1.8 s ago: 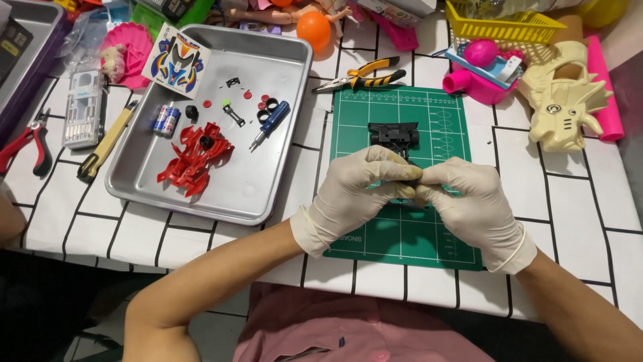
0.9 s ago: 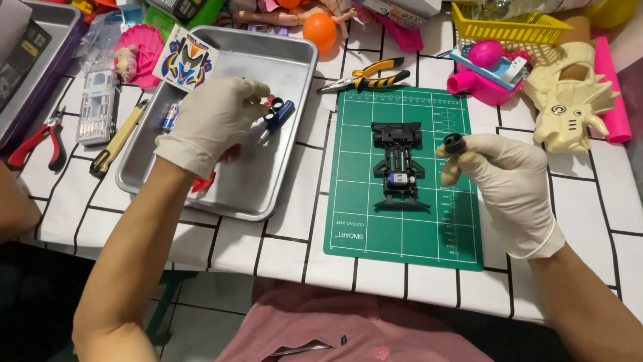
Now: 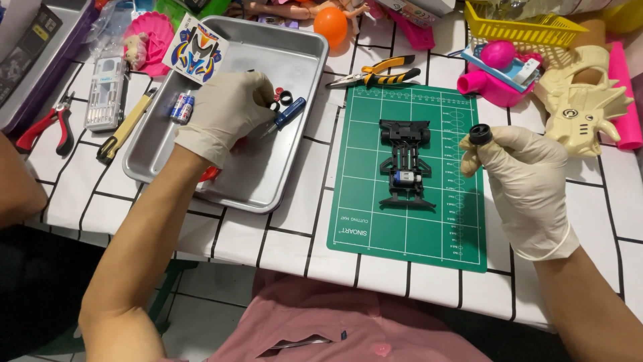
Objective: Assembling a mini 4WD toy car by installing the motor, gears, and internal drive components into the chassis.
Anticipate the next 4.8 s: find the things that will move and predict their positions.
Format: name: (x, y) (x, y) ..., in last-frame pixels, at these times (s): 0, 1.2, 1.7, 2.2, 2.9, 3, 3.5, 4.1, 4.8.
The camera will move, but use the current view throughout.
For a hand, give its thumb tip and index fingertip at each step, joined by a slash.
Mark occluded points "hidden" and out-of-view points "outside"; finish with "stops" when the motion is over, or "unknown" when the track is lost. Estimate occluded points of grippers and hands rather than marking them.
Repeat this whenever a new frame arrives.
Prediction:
black wheel on metal axle: (480, 134) (449, 158) (435, 164) (434, 167) (426, 172) (425, 172) (423, 173) (424, 174) (415, 171)
black rubber tire: (274, 107) (412, 160) (406, 153) (410, 157) (410, 170) (410, 171) (414, 171) (418, 173) (411, 170)
left hand: (262, 112)/(267, 98) (420, 172)/(430, 147) (409, 161)/(421, 140) (415, 170)/(421, 143) (420, 182)/(426, 160) (420, 184)/(426, 162) (421, 186)/(427, 159) (418, 184)/(426, 161) (412, 174)/(417, 153)
right hand: (484, 145)/(479, 135) (453, 166)/(448, 161) (441, 175)/(438, 165) (439, 174)/(439, 166) (430, 180)/(433, 172) (429, 180)/(432, 171) (429, 177)/(434, 173) (433, 180)/(433, 171) (426, 177)/(419, 170)

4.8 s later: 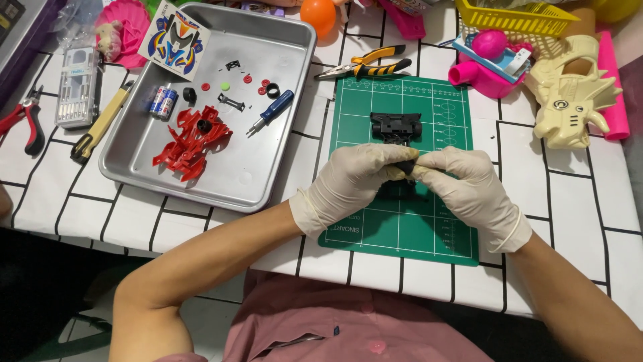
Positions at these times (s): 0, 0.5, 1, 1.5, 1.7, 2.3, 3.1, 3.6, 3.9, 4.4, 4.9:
left hand: (406, 170)/(410, 149) (413, 173)/(421, 148) (414, 171)/(417, 149) (418, 179)/(417, 158) (417, 180)/(416, 158) (417, 169)/(421, 148) (414, 174)/(413, 154) (414, 174)/(421, 153) (413, 176)/(418, 157) (412, 174)/(416, 153) (415, 179)/(413, 154)
right hand: (419, 172)/(412, 166) (418, 170)/(420, 172) (421, 168)/(420, 170) (423, 168)/(417, 172) (422, 169)/(417, 174) (425, 167)/(423, 166) (424, 167)/(422, 175) (423, 173)/(420, 180) (422, 178)/(420, 183) (417, 176)/(416, 180) (418, 176)/(416, 179)

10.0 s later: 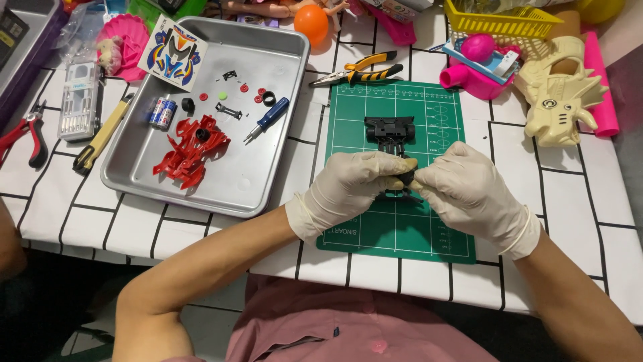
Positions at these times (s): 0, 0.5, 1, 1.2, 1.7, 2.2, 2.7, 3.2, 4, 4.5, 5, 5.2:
left hand: (407, 181)/(412, 166) (415, 177)/(430, 167) (401, 190)/(413, 168) (400, 198)/(411, 171) (400, 180)/(408, 162) (409, 181)/(420, 163) (409, 179)/(411, 155) (406, 184)/(405, 166) (405, 178)/(411, 154) (405, 185)/(406, 165) (410, 172)/(410, 157) (401, 175)/(409, 153)
right hand: (414, 181)/(413, 187) (424, 183)/(429, 191) (419, 179)/(429, 193) (416, 181)/(424, 194) (416, 175)/(422, 179) (427, 176)/(418, 179) (425, 170)/(416, 175) (412, 173)/(413, 184) (422, 176)/(418, 179) (419, 184)/(413, 189) (423, 169)/(418, 172) (422, 171)/(427, 175)

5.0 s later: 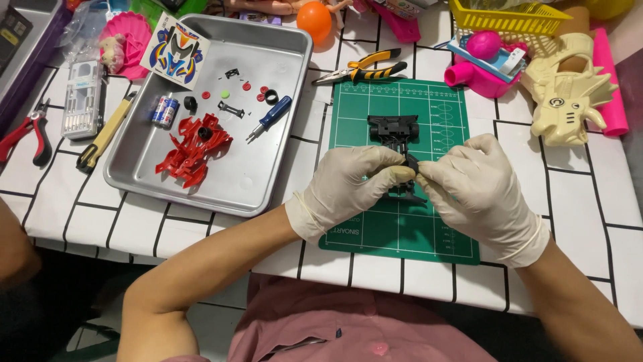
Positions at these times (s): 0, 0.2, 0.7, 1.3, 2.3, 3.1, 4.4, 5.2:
black wheel on metal axle: (412, 166) (415, 165) (411, 179) (413, 184) (411, 178) (412, 165) (410, 172) (411, 171)
black rubber tire: (411, 166) (414, 165) (411, 179) (413, 184) (410, 178) (411, 165) (409, 172) (410, 171)
left hand: (411, 170)/(411, 155) (403, 172)/(411, 150) (399, 186)/(400, 177) (407, 185)/(410, 178) (406, 188)/(409, 168) (409, 170)/(412, 151) (408, 174)/(410, 162) (411, 178)/(412, 156)
right hand: (425, 167)/(419, 169) (423, 168)/(428, 172) (417, 181)/(419, 188) (425, 183)/(419, 194) (422, 183)/(419, 189) (424, 163)/(422, 169) (418, 176)/(415, 178) (416, 175)/(420, 178)

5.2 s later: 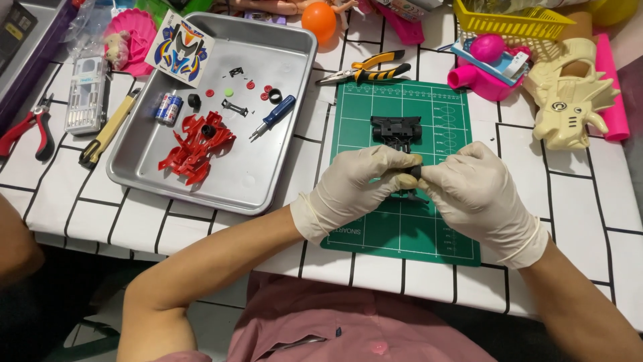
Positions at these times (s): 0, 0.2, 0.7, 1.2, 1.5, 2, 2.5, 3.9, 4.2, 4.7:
black wheel on metal axle: (415, 172) (417, 169) (415, 166) (406, 139) (423, 162) (427, 164) (478, 131) (436, 182) (432, 185) (430, 185)
black rubber tire: (414, 172) (416, 169) (415, 166) (405, 139) (423, 162) (427, 165) (478, 132) hidden hidden hidden
left hand: (414, 179)/(416, 156) (416, 177)/(422, 150) (413, 171)/(419, 148) (403, 152)/(412, 128) (412, 170)/(426, 151) (414, 176)/(427, 159) (345, 109)/(353, 84) (383, 225)/(385, 157) (389, 213)/(387, 149) (387, 211)/(387, 151)
right hand: (420, 176)/(423, 179) (422, 174)/(426, 174) (424, 170)/(426, 169) (437, 164)/(446, 137) (418, 176)/(431, 154) (422, 180)/(429, 154) (473, 143)/(476, 117) (445, 183)/(441, 178) (441, 184)/(436, 180) (442, 185)/(435, 180)

